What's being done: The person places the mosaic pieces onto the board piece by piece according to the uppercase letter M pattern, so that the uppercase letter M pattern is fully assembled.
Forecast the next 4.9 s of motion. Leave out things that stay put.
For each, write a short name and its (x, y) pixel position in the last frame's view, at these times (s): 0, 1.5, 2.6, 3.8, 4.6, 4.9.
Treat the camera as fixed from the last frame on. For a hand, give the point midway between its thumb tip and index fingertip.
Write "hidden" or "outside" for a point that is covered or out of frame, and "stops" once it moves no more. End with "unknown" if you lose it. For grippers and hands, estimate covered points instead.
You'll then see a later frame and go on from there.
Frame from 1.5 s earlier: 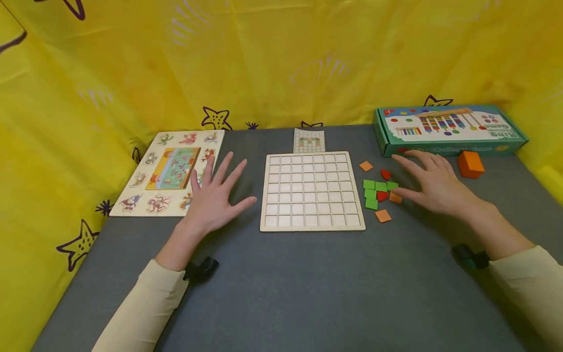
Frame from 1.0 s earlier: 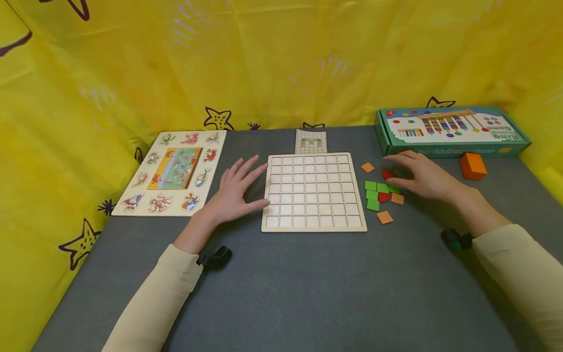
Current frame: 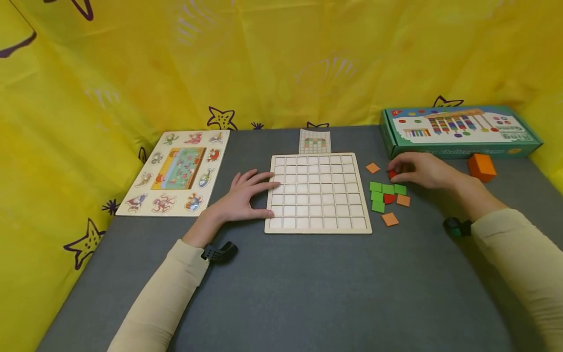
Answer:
red quarter-circle mosaic tile: (392, 174) (333, 165) (291, 176) stops
right hand: (389, 175) (332, 161) (288, 173) (289, 178) (317, 170) (335, 172)

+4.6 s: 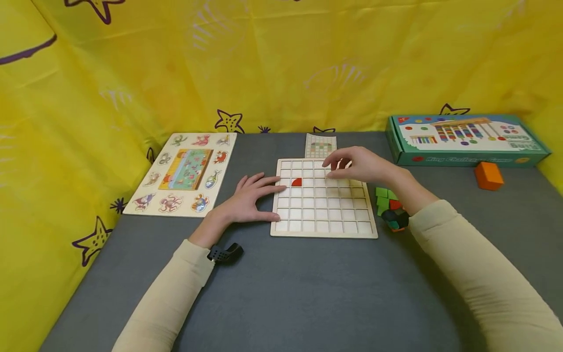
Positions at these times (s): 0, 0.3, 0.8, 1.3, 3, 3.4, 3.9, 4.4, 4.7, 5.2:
green square mosaic tile: (382, 193) (382, 193) (382, 193) (382, 193) (349, 178) (336, 178) (319, 175) (308, 180) stops
right hand: (324, 173) (342, 176) (368, 185) (376, 192) (345, 172) (331, 172) (314, 170) (302, 175) (302, 177) (308, 172)

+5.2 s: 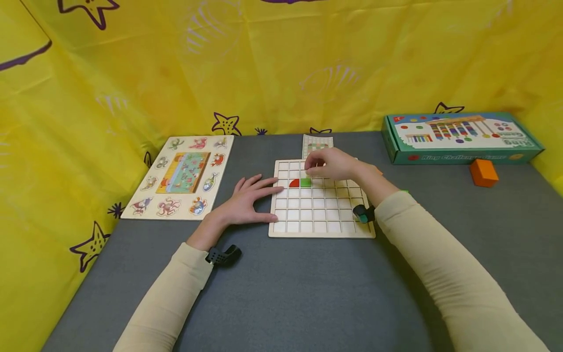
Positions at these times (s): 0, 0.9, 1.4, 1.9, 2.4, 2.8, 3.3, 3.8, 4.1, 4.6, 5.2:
right hand: (305, 173) (339, 171) (361, 178) (380, 188) (386, 192) (385, 195) (381, 186) (373, 175) (372, 173) (373, 177) (369, 177)

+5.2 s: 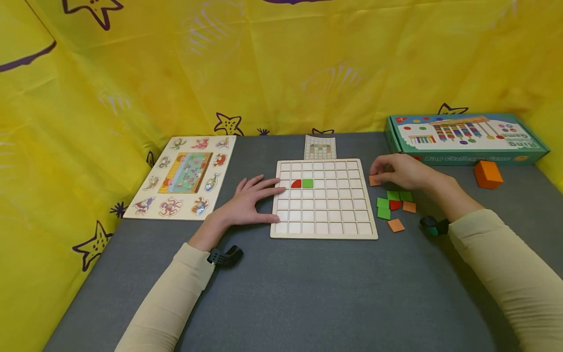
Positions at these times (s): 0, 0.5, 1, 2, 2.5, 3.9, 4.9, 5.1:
orange square mosaic tile: (375, 180) (361, 176) (335, 179) (319, 183) stops
green square mosaic tile: (383, 202) (383, 202) (383, 202) (383, 202) (383, 202) (381, 201) (365, 189) (355, 185)
right hand: (372, 178) (357, 174) (331, 176) (319, 178) (333, 176) (376, 203) (361, 186) (350, 182)

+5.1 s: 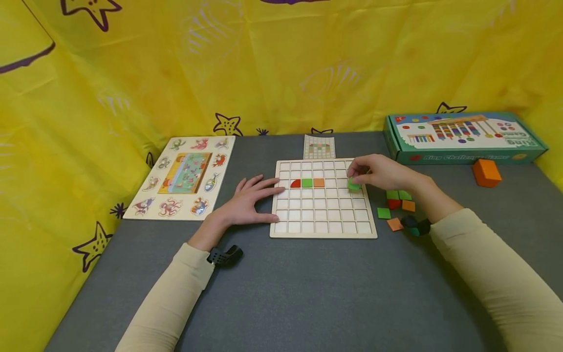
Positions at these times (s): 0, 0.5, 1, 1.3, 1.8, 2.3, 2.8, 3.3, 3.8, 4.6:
green square mosaic tile: (354, 185) (334, 181) stops
right hand: (349, 181) (329, 177) (325, 180) (328, 177) (339, 175) (358, 184) (377, 189) (385, 192) (390, 194) (388, 205)

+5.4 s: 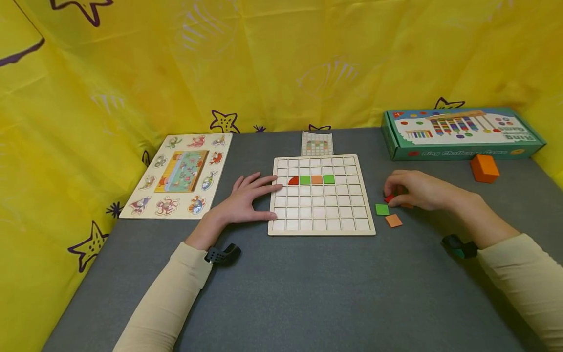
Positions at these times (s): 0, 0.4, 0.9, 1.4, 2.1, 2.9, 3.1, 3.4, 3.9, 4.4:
red quarter-circle mosaic tile: (389, 198) (392, 198) (390, 196) (383, 190) (374, 183) (357, 174) (351, 172) (345, 173) (338, 177) (339, 177)
right hand: (387, 202) (388, 202) (388, 201) (381, 196) (368, 189) (354, 176) (349, 174) (342, 175) (336, 178) (335, 179)

